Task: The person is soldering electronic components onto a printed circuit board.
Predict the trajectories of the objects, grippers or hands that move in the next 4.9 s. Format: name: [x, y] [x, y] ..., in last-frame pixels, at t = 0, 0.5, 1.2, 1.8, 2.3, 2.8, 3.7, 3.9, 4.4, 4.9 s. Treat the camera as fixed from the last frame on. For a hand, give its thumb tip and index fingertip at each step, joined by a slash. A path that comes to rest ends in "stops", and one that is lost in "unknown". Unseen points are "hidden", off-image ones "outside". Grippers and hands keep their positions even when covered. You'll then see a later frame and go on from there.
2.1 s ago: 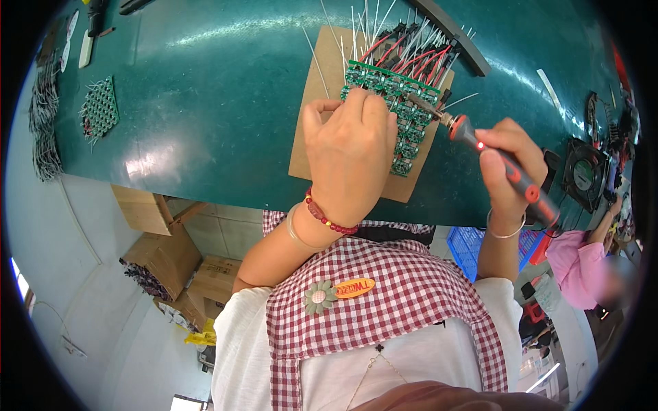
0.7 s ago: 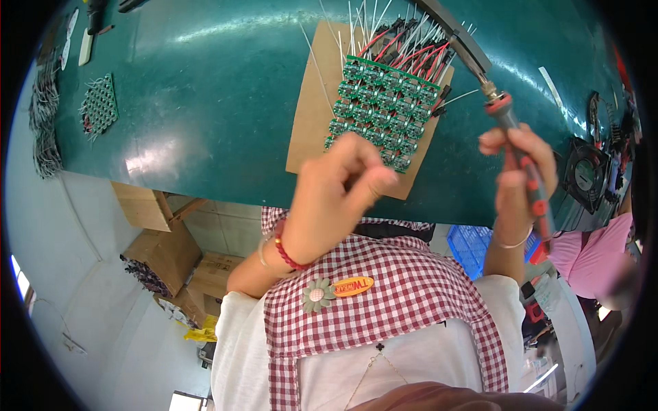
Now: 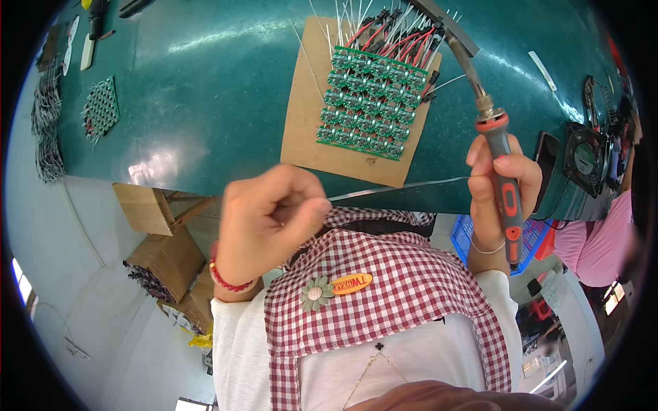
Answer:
grey and red soldering iron: [495, 134] [496, 134] [471, 113] [503, 99] [532, 101] [533, 104] [468, 126] [480, 115] [491, 111] [500, 113]
green circuit board panel with red and white wires: [372, 95] [372, 95] [372, 95] [372, 95] [372, 95] [372, 95] [405, 94] [403, 88] [416, 81] [430, 75]
thin solder wire: [391, 188] [316, 161] hidden hidden hidden hidden hidden hidden hidden hidden
left hand: [318, 199]/[313, 198] [310, 164]/[299, 172] unknown
right hand: [466, 192]/[497, 160] [507, 156]/[502, 133] [481, 118]/[471, 109] [528, 117]/[506, 94] [528, 126]/[533, 97] [508, 125]/[524, 105] [412, 150]/[450, 128] [420, 145]/[466, 118] [432, 138]/[477, 109] [447, 128]/[490, 105]

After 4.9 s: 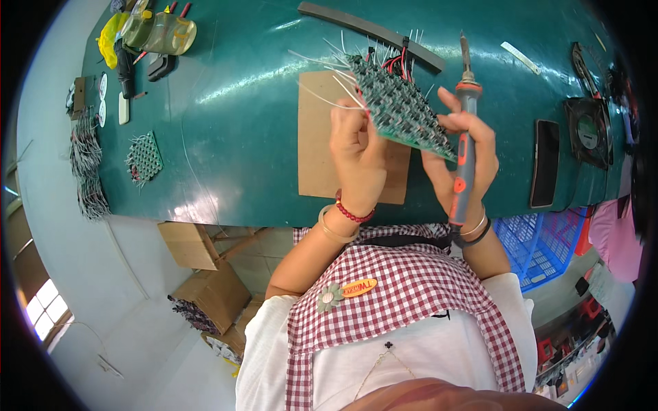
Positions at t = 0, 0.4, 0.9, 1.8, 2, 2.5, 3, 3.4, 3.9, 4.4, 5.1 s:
grey and red soldering iron: [468, 115] [510, 135] [517, 140] [530, 138] [530, 137] [528, 142] [524, 146] [513, 161] stops
green circuit board panel with red and white wires: [399, 101] [467, 56] [484, 59] [491, 64] [494, 62] [493, 64] [493, 65] [486, 78] stops
left hand: [381, 121]/[381, 115] [402, 66]/[408, 54] [436, 60]/[438, 52] [453, 82]/[454, 78] [456, 84]/[457, 81] [456, 69]/[455, 63] [448, 72]/[448, 68] [437, 76]/[437, 74] [444, 73]/[442, 75] [446, 73]/[443, 75] [444, 68]/[440, 75]
right hand: [425, 142]/[454, 111] [483, 94]/[494, 75] [497, 101]/[503, 82] [515, 106]/[521, 90] [516, 108]/[522, 92] [510, 111]/[523, 98] [506, 116]/[520, 105] [493, 134]/[511, 118] stops

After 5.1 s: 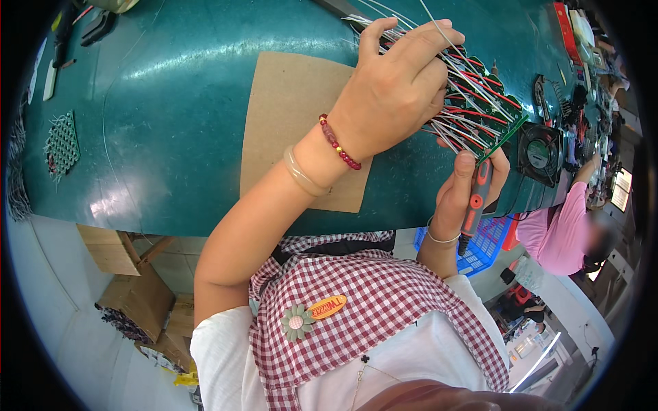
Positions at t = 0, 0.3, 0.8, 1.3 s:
grey and red soldering iron: [481, 179] [480, 179] [476, 152] [517, 177]
green circuit board panel with red and white wires: [474, 101] [470, 100] [407, 111] [387, 123]
left hand: [432, 80]/[429, 86] [428, 81]/[426, 82] [385, 100]/[365, 96] [366, 99]/[349, 92]
right hand: [468, 154]/[483, 136] [463, 153]/[480, 139] [446, 190]/[462, 148] [522, 215]/[514, 176]

